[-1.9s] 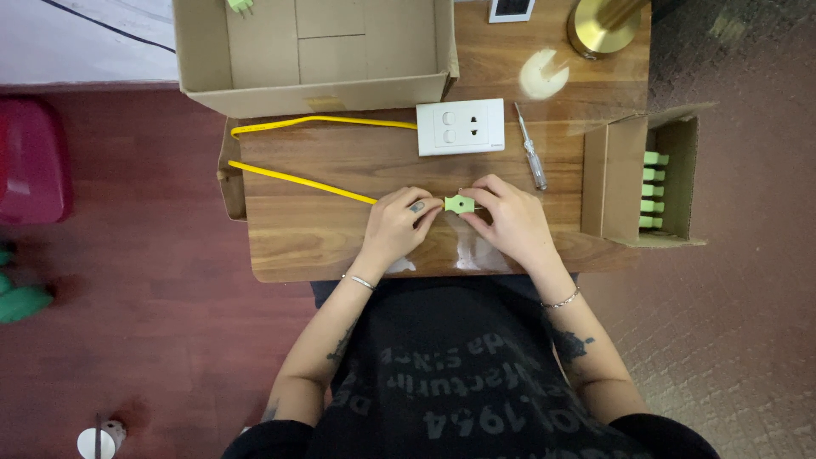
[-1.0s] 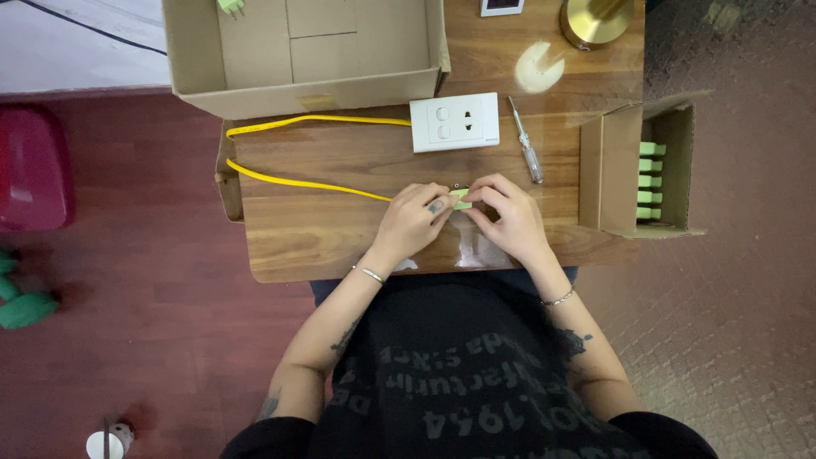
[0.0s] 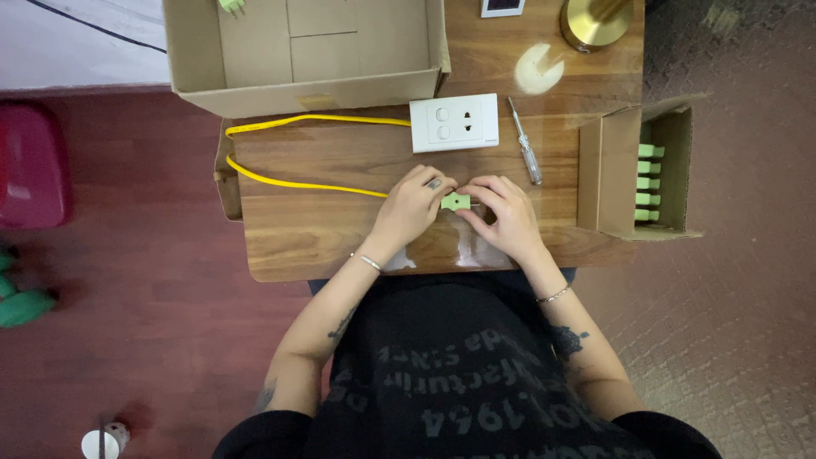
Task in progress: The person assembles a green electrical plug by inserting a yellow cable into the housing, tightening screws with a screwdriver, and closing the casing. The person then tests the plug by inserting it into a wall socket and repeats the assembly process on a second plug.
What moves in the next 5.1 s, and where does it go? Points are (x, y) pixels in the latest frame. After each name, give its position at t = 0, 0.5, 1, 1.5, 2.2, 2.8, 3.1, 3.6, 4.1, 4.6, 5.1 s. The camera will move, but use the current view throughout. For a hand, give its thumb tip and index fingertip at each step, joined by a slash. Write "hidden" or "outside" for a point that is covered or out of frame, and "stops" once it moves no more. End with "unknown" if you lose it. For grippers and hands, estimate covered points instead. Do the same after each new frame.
green electrical plug: (456, 201) (457, 201) (463, 202) (462, 202) (457, 201) (463, 205) (464, 201) (458, 175) (457, 174) stops
left hand: (444, 194)/(454, 185) (450, 189)/(452, 183) (457, 206)/(455, 200) (451, 212)/(454, 204) (446, 214)/(463, 200) (447, 217)/(459, 199) (454, 213)/(459, 195) (455, 185)/(452, 175) stops
right hand: (458, 213)/(462, 193) (458, 213)/(461, 193) (461, 212)/(465, 192) (460, 213)/(463, 192) (459, 213)/(462, 194) (462, 216)/(465, 191) (487, 184)/(478, 175) (470, 189)/(469, 185) (480, 181)/(475, 178) (463, 177)/(458, 173) (466, 176)/(460, 170)

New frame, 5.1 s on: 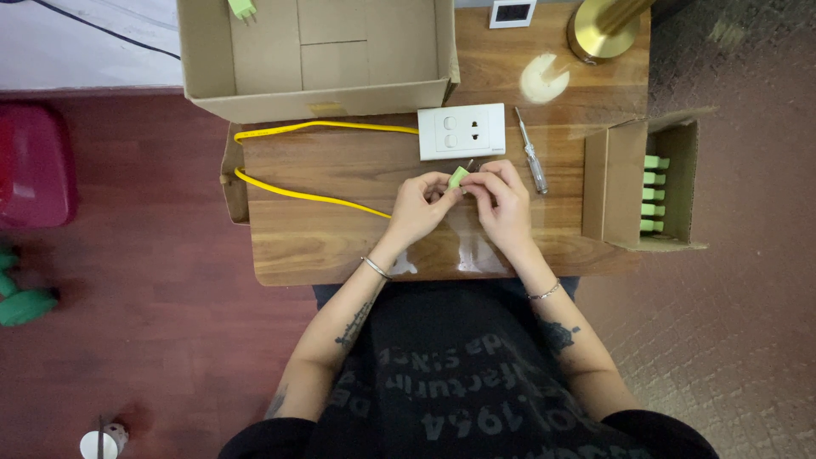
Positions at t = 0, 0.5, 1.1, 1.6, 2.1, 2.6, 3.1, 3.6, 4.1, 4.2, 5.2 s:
clear-handled screwdriver: (530, 153) (530, 153) (530, 153) (532, 153) (547, 175) (497, 209) (493, 209) (496, 209) stops
right hand: (472, 184)/(467, 178) (485, 191)/(484, 183) (471, 189)/(469, 184) (529, 170)/(538, 159) (551, 183)/(561, 181) (508, 223)/(512, 213) (504, 225)/(505, 214) (500, 212)/(506, 197) (504, 217)/(509, 203) (505, 214)/(510, 201) (506, 207)/(512, 197)

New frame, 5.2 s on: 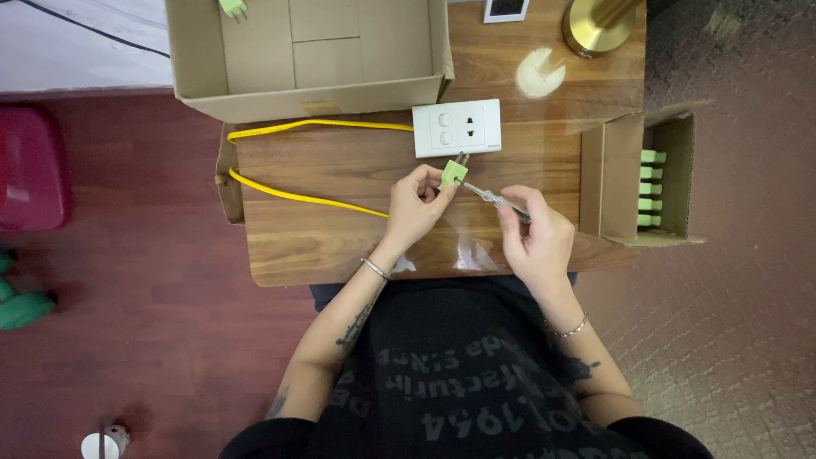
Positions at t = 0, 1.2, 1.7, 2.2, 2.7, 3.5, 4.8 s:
clear-handled screwdriver: (493, 199) (493, 200) (493, 200) (493, 201) (494, 202) (489, 199) (531, 159)
right hand: (502, 204)/(508, 193) (500, 211)/(511, 207) (500, 202)/(514, 210) (498, 203)/(507, 204) (501, 213)/(510, 204) (487, 199)/(508, 212) (528, 172)/(544, 174)

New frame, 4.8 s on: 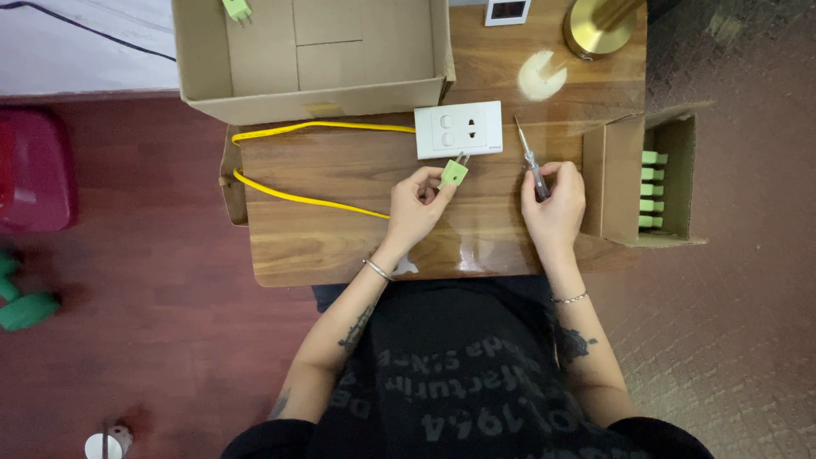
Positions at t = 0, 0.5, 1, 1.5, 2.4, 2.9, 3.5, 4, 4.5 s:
green electrical plug: (454, 173) (456, 176) (473, 160) (489, 118) (478, 126) stops
yellow cable: (309, 200) (309, 201) (309, 193) (325, 145) stops
clear-handled screwdriver: (532, 161) (526, 153) (536, 177) stops
left hand: (452, 186)/(450, 174) (454, 188)/(452, 177) (454, 189)/(451, 165) (452, 180)/(456, 162) (452, 158)/(446, 119) (451, 153)/(443, 119) (450, 157)/(446, 143) (451, 152)/(436, 127) (455, 150)/(431, 113)
right hand: (529, 173)/(545, 175) (512, 183)/(520, 175) (463, 186)/(455, 172) (479, 128)/(485, 110) (470, 138)/(475, 117) stops

